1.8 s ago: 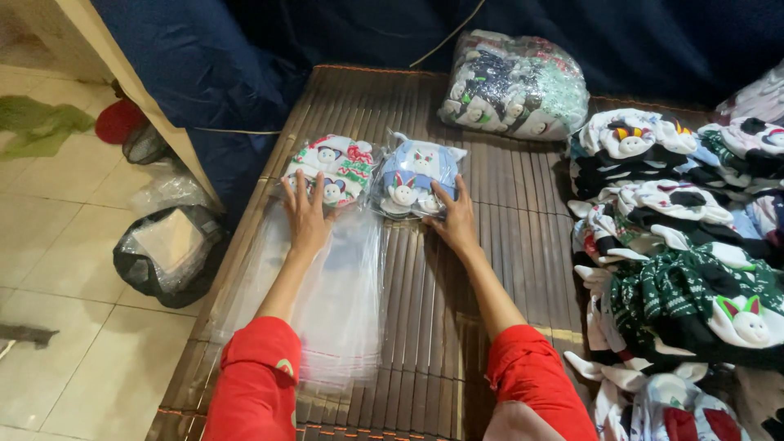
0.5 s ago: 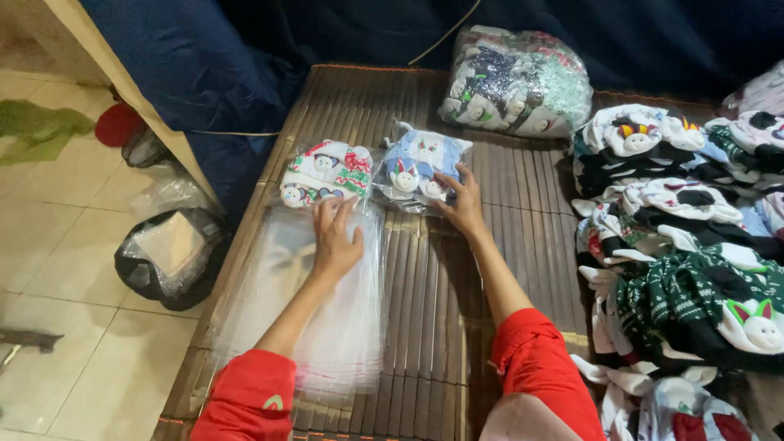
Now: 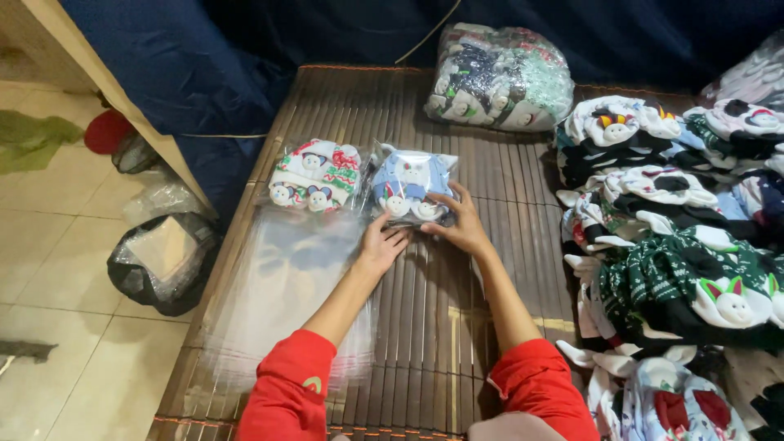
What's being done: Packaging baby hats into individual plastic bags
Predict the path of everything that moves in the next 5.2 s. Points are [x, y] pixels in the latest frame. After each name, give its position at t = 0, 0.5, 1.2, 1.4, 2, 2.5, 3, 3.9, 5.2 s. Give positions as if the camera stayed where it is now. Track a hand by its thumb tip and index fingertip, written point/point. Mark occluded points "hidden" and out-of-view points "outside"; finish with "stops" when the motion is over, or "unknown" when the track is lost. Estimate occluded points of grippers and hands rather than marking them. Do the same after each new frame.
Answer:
bagged light blue bunny hat set: [413, 186] [419, 190] [420, 186] [422, 171] [418, 168] [414, 169] [421, 165] [417, 160] [421, 148]
left hand: [389, 210]/[391, 220] [387, 195]/[392, 210] [396, 188]/[397, 200] [399, 175]/[401, 185] [393, 168]/[388, 170] [381, 175]/[386, 177] [394, 170]/[384, 174] [394, 179]/[386, 186] [617, 421]/[623, 432]
right hand: [421, 228]/[427, 192] [438, 189]/[456, 174] [437, 183]/[454, 172] [440, 172]/[461, 156] [434, 169]/[451, 155] [434, 164]/[446, 148] [440, 167]/[453, 147] [447, 171]/[466, 154] outside/[686, 427]

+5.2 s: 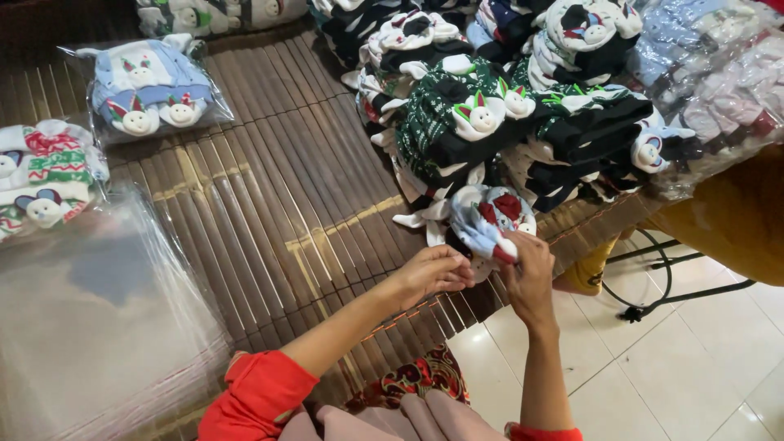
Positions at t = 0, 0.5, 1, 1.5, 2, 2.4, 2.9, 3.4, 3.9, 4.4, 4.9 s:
light blue hat with red brim: [484, 218] [489, 228] [471, 239] [308, 244] [299, 248] [299, 251] [300, 246] stops
light blue bunny bootie with red cuff: [512, 211] [511, 218] [501, 230] [331, 242] [326, 242] [371, 220] [306, 266] [322, 272] [331, 274] stops
light blue bunny bootie with red cuff: [492, 235] [487, 252] [464, 269] [309, 268] [300, 271] [291, 263] [288, 264] [286, 258] [299, 263] stops
left hand: [459, 257]/[467, 262] [489, 206]/[486, 213] [459, 227]/[466, 233] [301, 239]/[296, 230] [330, 288]/[314, 260] [313, 273]/[307, 255] [305, 255]/[301, 251] [309, 259]/[306, 258] [324, 269]/[318, 259] stops
right hand: [495, 256]/[499, 232] [478, 280]/[494, 242] [501, 270]/[492, 248] [347, 283]/[331, 258] [355, 263]/[342, 246] [399, 237]/[397, 230] [323, 288]/[307, 281] [340, 277]/[336, 272] [351, 275]/[327, 255] [353, 273]/[327, 259] [347, 270]/[329, 265]

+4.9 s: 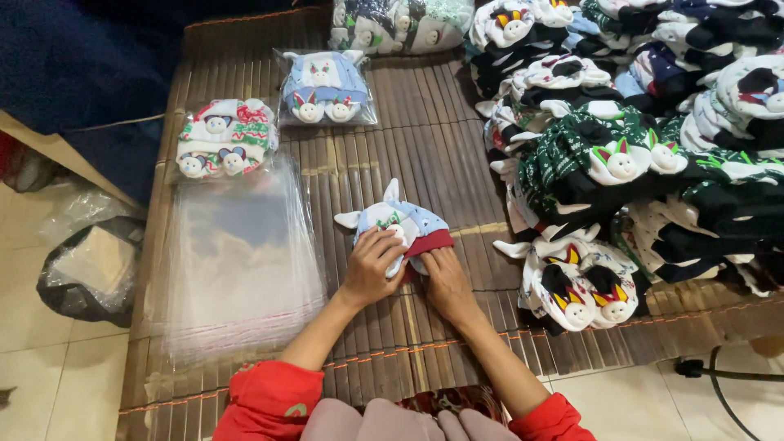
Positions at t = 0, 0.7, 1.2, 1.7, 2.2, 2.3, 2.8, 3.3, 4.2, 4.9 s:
light blue bunny bootie with red cuff: [393, 249] [394, 249] [390, 251] [374, 257] [402, 258] [391, 269] [392, 274] [395, 282] [373, 275] hidden
left hand: [407, 259]/[408, 248] [407, 260]/[407, 249] [400, 274]/[404, 224] [376, 284]/[355, 240] [372, 278]/[389, 257] [371, 281]/[389, 251] [377, 281]/[396, 257] [383, 286]/[392, 274] [416, 256]/[411, 255] [416, 256]/[416, 246]
right hand: [431, 267]/[417, 256] [431, 269]/[417, 259] [437, 274]/[417, 262] [389, 275]/[366, 261] [407, 279]/[404, 261] [396, 287]/[382, 276] [399, 291]/[379, 272] [441, 281]/[426, 269] [427, 258]/[428, 252] [434, 245]/[433, 243]

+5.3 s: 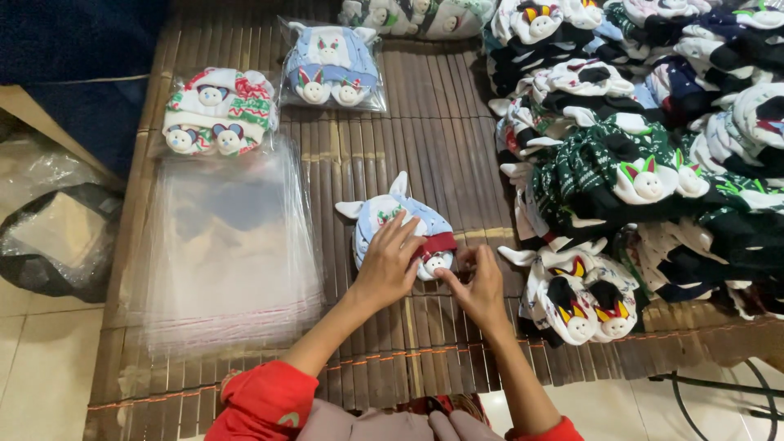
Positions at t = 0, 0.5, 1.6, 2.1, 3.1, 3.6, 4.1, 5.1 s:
left hand: [418, 261]/[424, 238] [415, 260]/[427, 244] [431, 258]/[425, 254] [430, 266]/[427, 262] [427, 256]/[423, 242] [392, 288]/[389, 273] [379, 280]/[382, 275] [391, 276]/[393, 278]
right hand: [436, 271]/[462, 260] [446, 258]/[458, 254] [434, 258]/[440, 257] [441, 264]/[443, 259] [437, 248]/[438, 248] [419, 274]/[420, 270] [403, 277]/[402, 272] [403, 275]/[402, 271]

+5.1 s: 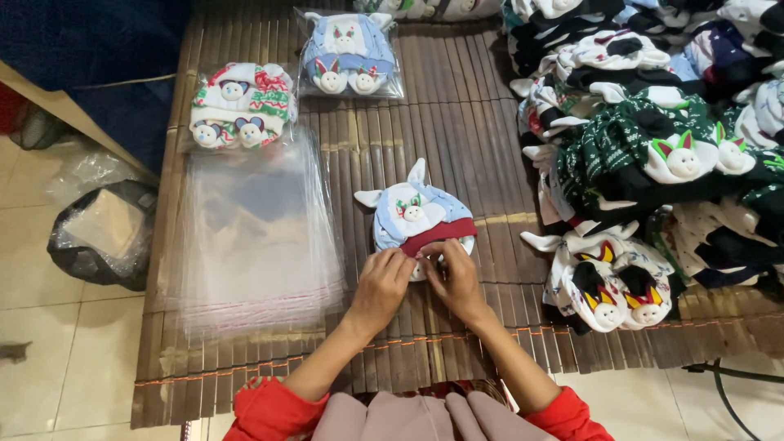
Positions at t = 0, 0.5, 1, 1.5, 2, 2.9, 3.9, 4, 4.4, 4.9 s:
light blue hat with red brim: [421, 216] [424, 218] [419, 218] [415, 221] [417, 217] [417, 218] [443, 223] [455, 219] [440, 223] [448, 216]
light blue bunny bootie with red cuff: [463, 245] [463, 245] [453, 252] [450, 253] [453, 250] [453, 247] [475, 255] [487, 255] [474, 257] [483, 250]
light blue bunny bootie with red cuff: [416, 267] [415, 264] [419, 266] [406, 264] [393, 263] [393, 263] [437, 267] [449, 265] [436, 267] [444, 258]
clear plastic bag: hidden hidden hidden hidden hidden hidden [276, 242] [274, 243] [266, 250] [321, 248]
left hand: [412, 260]/[414, 262] [405, 264]/[399, 230] [420, 263]/[425, 251] [432, 253]/[443, 239] [448, 244]/[442, 245] [448, 242]/[448, 233] [295, 286]/[281, 277] [296, 282]/[283, 285] [300, 276]/[293, 280] [384, 299]/[369, 277]
right hand: [425, 259]/[424, 255] [422, 257]/[420, 231] [472, 245]/[478, 240] [461, 248]/[471, 245] [455, 246]/[461, 240] [461, 235]/[456, 231] [468, 235]/[488, 210] [485, 232]/[504, 212] [451, 251]/[458, 227] [404, 274]/[416, 242]

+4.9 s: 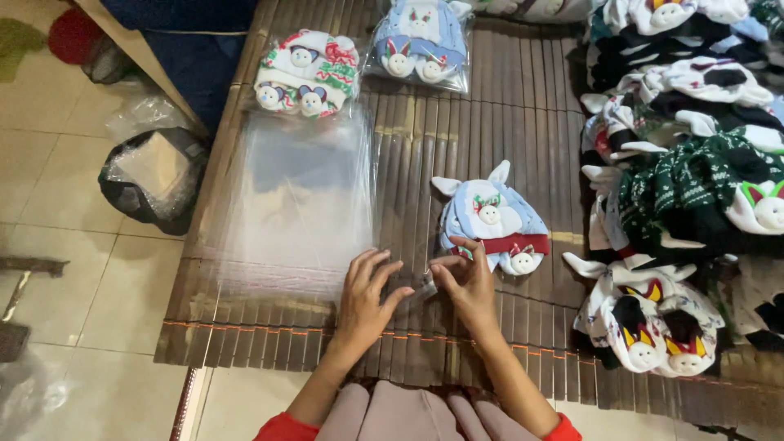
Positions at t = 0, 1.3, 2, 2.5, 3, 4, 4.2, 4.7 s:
light blue hat with red brim: [492, 218] [479, 217] [479, 219] [530, 210] [465, 295] [502, 290] [465, 295] [470, 253]
light blue bunny bootie with red cuff: [523, 260] [497, 260] [491, 261] [549, 252] hidden hidden hidden hidden
light blue bunny bootie with red cuff: [480, 260] [469, 262] [463, 260] [527, 256] [522, 284] [512, 343] hidden hidden
clear plastic bag: [358, 227] [381, 235] [385, 238] [410, 230] [416, 217] [422, 229] [428, 236] [453, 225]
left hand: [412, 290]/[401, 265] [369, 286]/[387, 272] [367, 288]/[377, 266] [386, 287]/[411, 264] [402, 279]/[430, 252] [418, 277]/[437, 255] [418, 287]/[448, 258] [453, 324]/[493, 294]
right hand: [435, 268]/[454, 239] [496, 230]/[504, 228] [455, 268]/[475, 235] [535, 238]/[542, 226] [490, 338]/[487, 318] [513, 324]/[515, 309] [480, 336]/[482, 317] [476, 312]/[482, 289]

